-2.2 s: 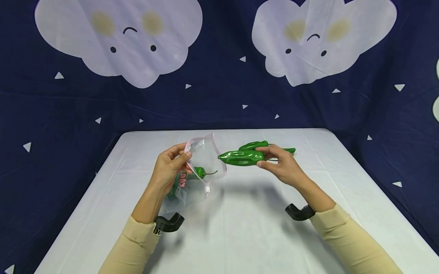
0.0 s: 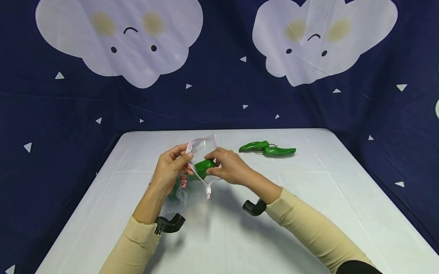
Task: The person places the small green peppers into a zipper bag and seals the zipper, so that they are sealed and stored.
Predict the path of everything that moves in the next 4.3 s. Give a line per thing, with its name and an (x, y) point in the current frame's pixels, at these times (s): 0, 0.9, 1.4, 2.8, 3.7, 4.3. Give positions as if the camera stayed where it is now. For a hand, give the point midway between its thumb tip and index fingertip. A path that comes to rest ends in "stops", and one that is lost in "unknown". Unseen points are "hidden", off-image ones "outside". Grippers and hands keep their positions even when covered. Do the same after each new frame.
small green pepper: (200, 169) (195, 176) stops
right hand: (206, 166) (204, 166) (218, 158) (270, 149) (284, 147) (285, 148)

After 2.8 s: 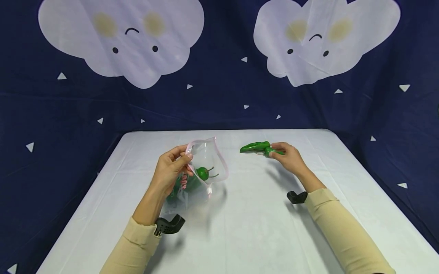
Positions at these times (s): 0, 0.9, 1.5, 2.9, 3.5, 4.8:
small green pepper: (278, 152) (280, 153) (280, 152) (279, 159) (274, 162) (248, 156)
right hand: (271, 149) (285, 147) (286, 149) (287, 159) (284, 161) (260, 156)

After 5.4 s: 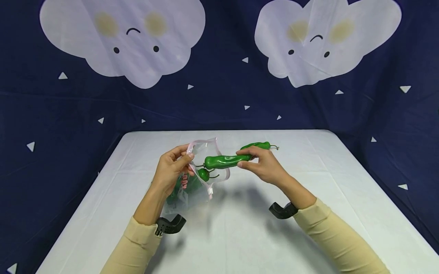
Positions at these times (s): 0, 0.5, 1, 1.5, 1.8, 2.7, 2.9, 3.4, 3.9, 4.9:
small green pepper: (226, 161) (218, 166) (210, 164) (204, 165) (201, 165) (202, 172) stops
right hand: (238, 160) (229, 164) (219, 163) (211, 163) (207, 163) (208, 161) (214, 157) (237, 148) (254, 146) (263, 143)

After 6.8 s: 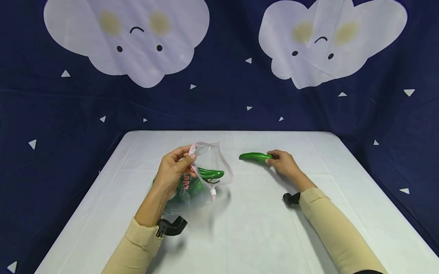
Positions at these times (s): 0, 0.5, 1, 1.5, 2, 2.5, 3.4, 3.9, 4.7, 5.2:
small green pepper: (257, 158) (258, 159) (258, 158) (247, 162) (235, 166) (224, 171) (209, 173) (198, 183) hidden hidden
left hand: (196, 152) (197, 151) (197, 150) (198, 149) (198, 149) (198, 150) (199, 150) (199, 150) (203, 151) (211, 156)
right hand: (267, 156) (271, 160) (273, 160) (263, 161) (249, 164) (235, 168) (215, 169) (207, 172) (228, 166) (238, 173)

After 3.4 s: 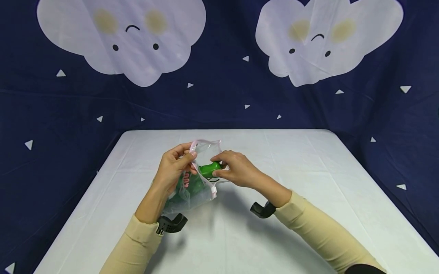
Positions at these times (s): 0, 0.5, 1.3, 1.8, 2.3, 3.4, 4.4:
small green pepper: hidden (203, 171) (207, 173) (212, 176) (216, 180) (225, 183) (220, 181)
small green pepper: (207, 171) (196, 182) hidden hidden hidden hidden hidden
left hand: (197, 149) (197, 149) (200, 150) (209, 154) (217, 160) (225, 167) (223, 190)
right hand: (213, 168) (205, 171) (226, 165) (236, 171) (241, 178) (244, 187) (242, 190)

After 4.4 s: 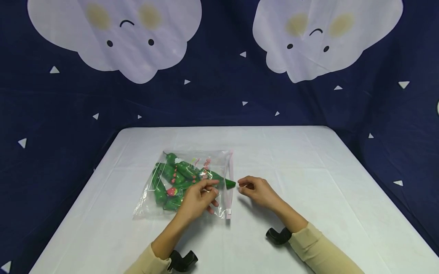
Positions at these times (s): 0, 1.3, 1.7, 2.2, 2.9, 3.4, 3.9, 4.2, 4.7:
small green pepper: (217, 179) (216, 180) (212, 177) (202, 173) (205, 174) (209, 175) stops
left hand: (220, 188) (219, 227) (219, 227) (219, 225) (225, 212) (225, 210) (226, 209) stops
right hand: (239, 187) (236, 187) (230, 183) (223, 177) (224, 178) (230, 181) (234, 179) (231, 179) (229, 179)

